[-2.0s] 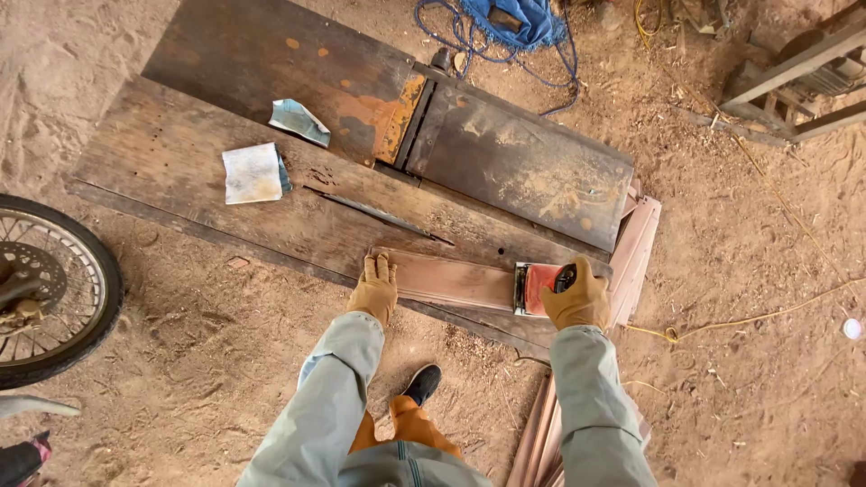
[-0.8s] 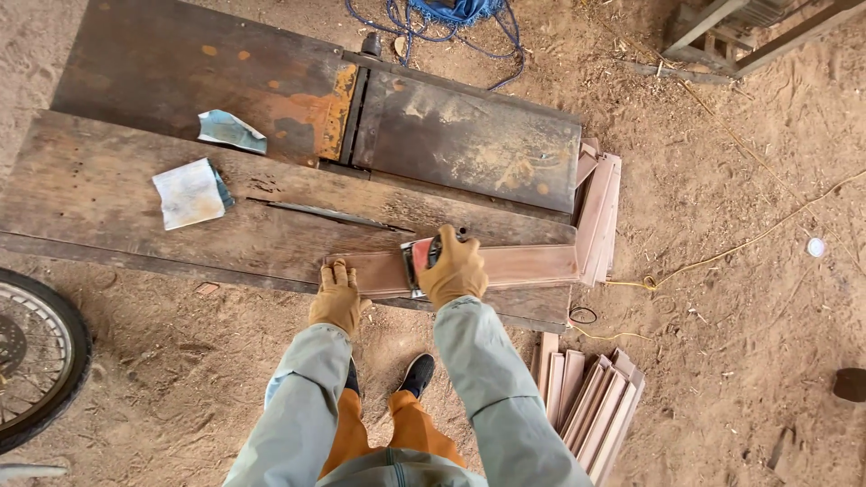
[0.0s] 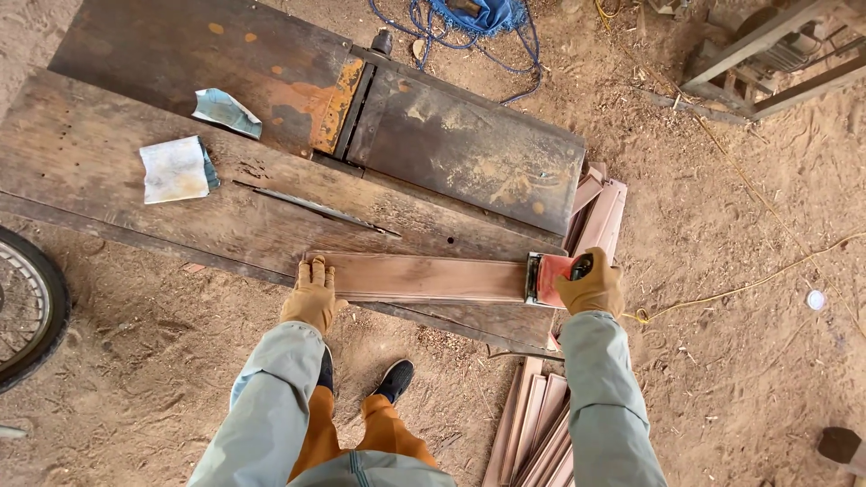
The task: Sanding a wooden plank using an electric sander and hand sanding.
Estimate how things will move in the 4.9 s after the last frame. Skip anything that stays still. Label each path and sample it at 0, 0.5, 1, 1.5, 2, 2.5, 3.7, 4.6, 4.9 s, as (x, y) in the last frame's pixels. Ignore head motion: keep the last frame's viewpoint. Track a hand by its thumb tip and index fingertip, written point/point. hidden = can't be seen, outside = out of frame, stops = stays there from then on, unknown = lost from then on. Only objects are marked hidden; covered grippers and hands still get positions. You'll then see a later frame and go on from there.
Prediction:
red electric sander: (555, 280) (551, 281) (505, 278) (432, 279) (365, 280) (339, 283) (549, 280) (514, 282) (467, 284)
reddish wooden plank: (436, 279) (434, 277) (425, 277) (420, 285) (421, 288) (419, 284) (431, 281) (425, 278) (420, 280)
left hand: (346, 302)/(328, 266) (347, 300)/(328, 264) (319, 293)/(325, 265) (311, 289)/(323, 263) (325, 282)/(312, 260) (307, 299)/(318, 272) (338, 308)/(321, 270) stops
right hand: (563, 275)/(585, 256) (559, 279)/(584, 255) (509, 273)/(529, 250) (433, 272)/(454, 244) (363, 270)/(385, 246) (327, 266)/(354, 251) (555, 276)/(575, 257) (519, 277)/(542, 254) (468, 279)/(490, 251)

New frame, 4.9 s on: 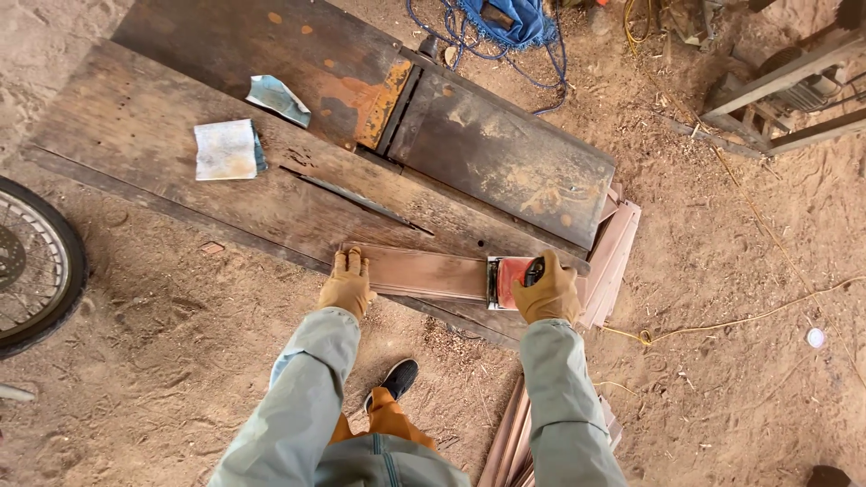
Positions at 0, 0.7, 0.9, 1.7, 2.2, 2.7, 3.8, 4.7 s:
red electric sander: (516, 283) (420, 268) (410, 272) (566, 285) (593, 288) (569, 284) (433, 279) (388, 256)
left hand: (376, 292)/(363, 256) (352, 292)/(357, 260) (350, 290)/(358, 260) (375, 297)/(360, 261) (380, 296)/(363, 260) (378, 296)/(361, 259) (350, 281)/(350, 256) (339, 296)/(349, 292)
right hand: (518, 278)/(541, 253) (411, 251)/(439, 241) (399, 258)/(428, 246) (571, 284)/(595, 260) (600, 283)/(624, 264) (576, 281)/(598, 259) (434, 272)/(456, 244) (382, 241)/(410, 233)

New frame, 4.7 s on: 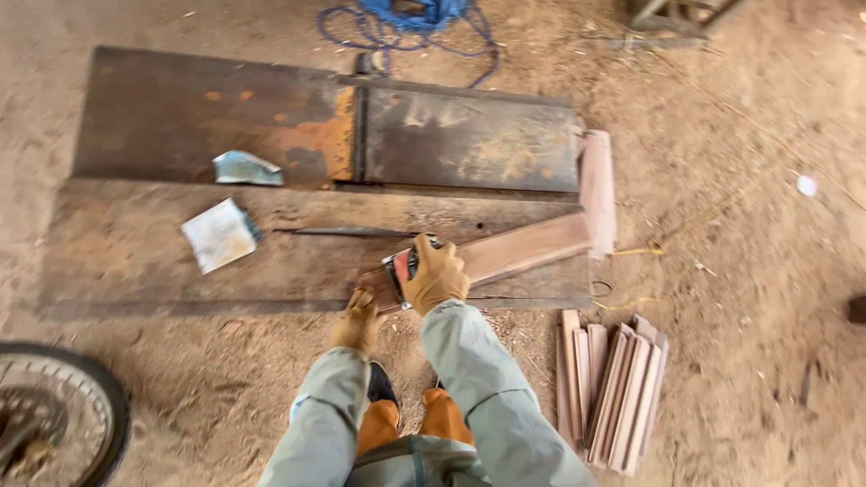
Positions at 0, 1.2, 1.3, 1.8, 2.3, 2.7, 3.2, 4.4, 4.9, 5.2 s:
red electric sander: (409, 272) (609, 227) (611, 226) (609, 218) (575, 233) (522, 254) (470, 276) (371, 308) (359, 314) (367, 311)
reddish wooden plank: (476, 261) (489, 266) (487, 267) (489, 268) (488, 266) (491, 268) (484, 277) (481, 270) stops
left hand: (374, 324)/(381, 317) (414, 327)/(392, 281) (413, 328)/(391, 282) (417, 326)/(392, 278) (411, 323)/(390, 277) (412, 329)/(387, 280) (392, 332)/(366, 283) (372, 331)/(374, 323) (320, 325)/(368, 324) (320, 327)/(367, 327)
right hand: (399, 260)/(420, 243) (610, 223)/(624, 200) (616, 221)/(627, 197) (613, 213)/(623, 188) (578, 228)/(588, 202) (526, 250)/(533, 221) (464, 271)/(478, 245) (362, 305)/(380, 274) (349, 312)/(367, 282) (355, 305)/(374, 278)

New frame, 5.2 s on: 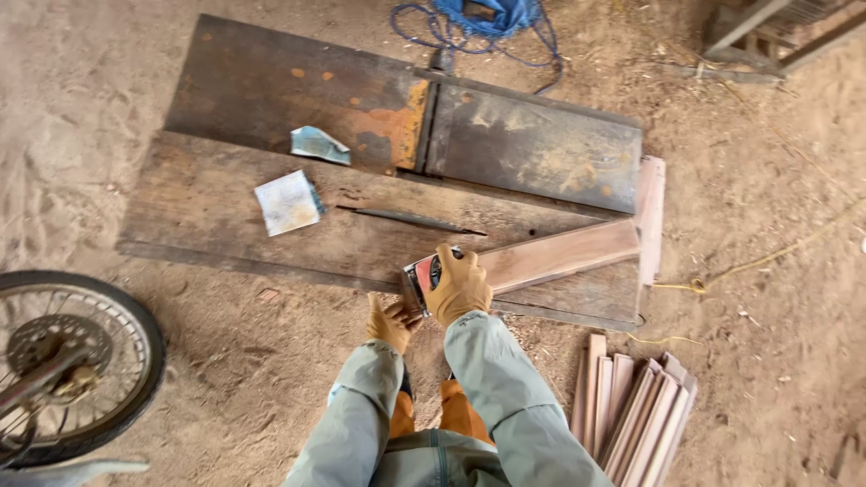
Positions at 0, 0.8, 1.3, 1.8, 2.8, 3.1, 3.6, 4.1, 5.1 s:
red electric sander: (430, 280) (571, 249) (630, 227) (624, 217) (592, 231) (608, 227) (551, 235) (610, 231) (549, 240)
reddish wooden plank: (525, 261) (514, 268) (510, 262) (507, 259) (475, 268) stops
left hand: (368, 295)/(409, 303) (424, 291)/(412, 310) (420, 287)/(404, 305) (421, 283)/(406, 301) (381, 284)/(369, 299) (379, 282)/(365, 301) (398, 278)/(360, 302) (402, 276)/(354, 297) (398, 280)/(364, 301)
right hand: (421, 272)/(440, 250) (574, 245)/(588, 221) (638, 221)/(654, 198) (632, 210)/(646, 186) (599, 225)/(611, 205) (611, 223)/(626, 200) (555, 232)/(565, 207) (613, 228)/(632, 202) (547, 234)/(562, 213)

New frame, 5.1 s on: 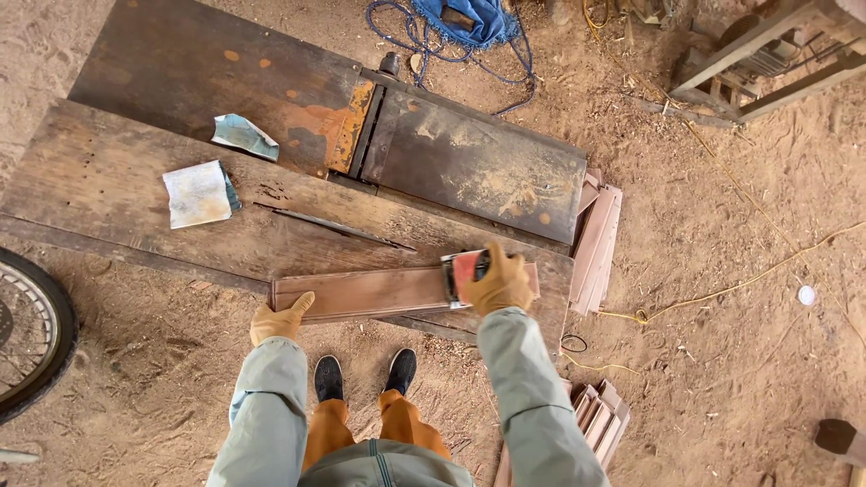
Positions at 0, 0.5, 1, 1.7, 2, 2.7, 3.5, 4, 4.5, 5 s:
red electric sander: (468, 277) (540, 278) (527, 274) (407, 281) (352, 288) (253, 300) (352, 292) (507, 275) (549, 267) (464, 271)
reddish wooden plank: (403, 289) (404, 289) (410, 288) (410, 290) (413, 292) (408, 287) (408, 286) (413, 286) (419, 287) (420, 284)
left hand: (314, 296)/(279, 313) (314, 296)/(269, 315) (316, 294)/(278, 313) (310, 293)/(288, 305) (237, 303)/(290, 302) (232, 300)/(299, 298) (302, 303)/(295, 303) (306, 303)/(296, 306) (303, 303)/(294, 307) (313, 302)/(286, 310)
right hand: (466, 272)/(486, 250) (546, 274)/(565, 251) (529, 273)/(550, 246) (409, 276)/(425, 245) (353, 287)/(370, 253) (240, 294)/(265, 270) (337, 277)/(371, 259) (512, 271)/(531, 249) (556, 263)/(574, 243) (469, 267)/(482, 238)

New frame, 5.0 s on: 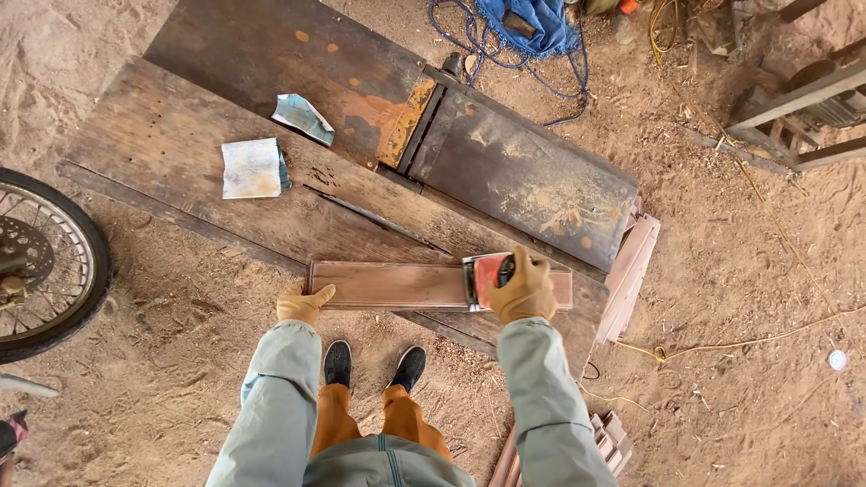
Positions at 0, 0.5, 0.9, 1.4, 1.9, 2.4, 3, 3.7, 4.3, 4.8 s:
red electric sander: (491, 281) (547, 289) (541, 281) (463, 273) (392, 282) (314, 284) (469, 293) (568, 295) (452, 302) (484, 324)
reddish wooden plank: (440, 285) (439, 285) (439, 286) (440, 287) (440, 289) (443, 285) (434, 287) (427, 292) (428, 301) (424, 302)
left hand: (334, 288)/(306, 291) (334, 283)/(311, 285) (335, 284)/(311, 289) (335, 285)/(316, 288) (338, 289)/(328, 292) (266, 275)/(319, 288) (333, 288)/(303, 286) (322, 290)/(289, 295) (327, 293)/(304, 301) (324, 298)/(295, 302)
right hand: (497, 278)/(514, 251) (552, 293)/(575, 266) (549, 288)/(560, 257) (472, 275)/(469, 246) (393, 283)/(409, 255) (305, 296)/(324, 270) (472, 284)/(495, 268) (573, 292)/(599, 272) (448, 300)/(481, 270) (479, 326)/(516, 317)

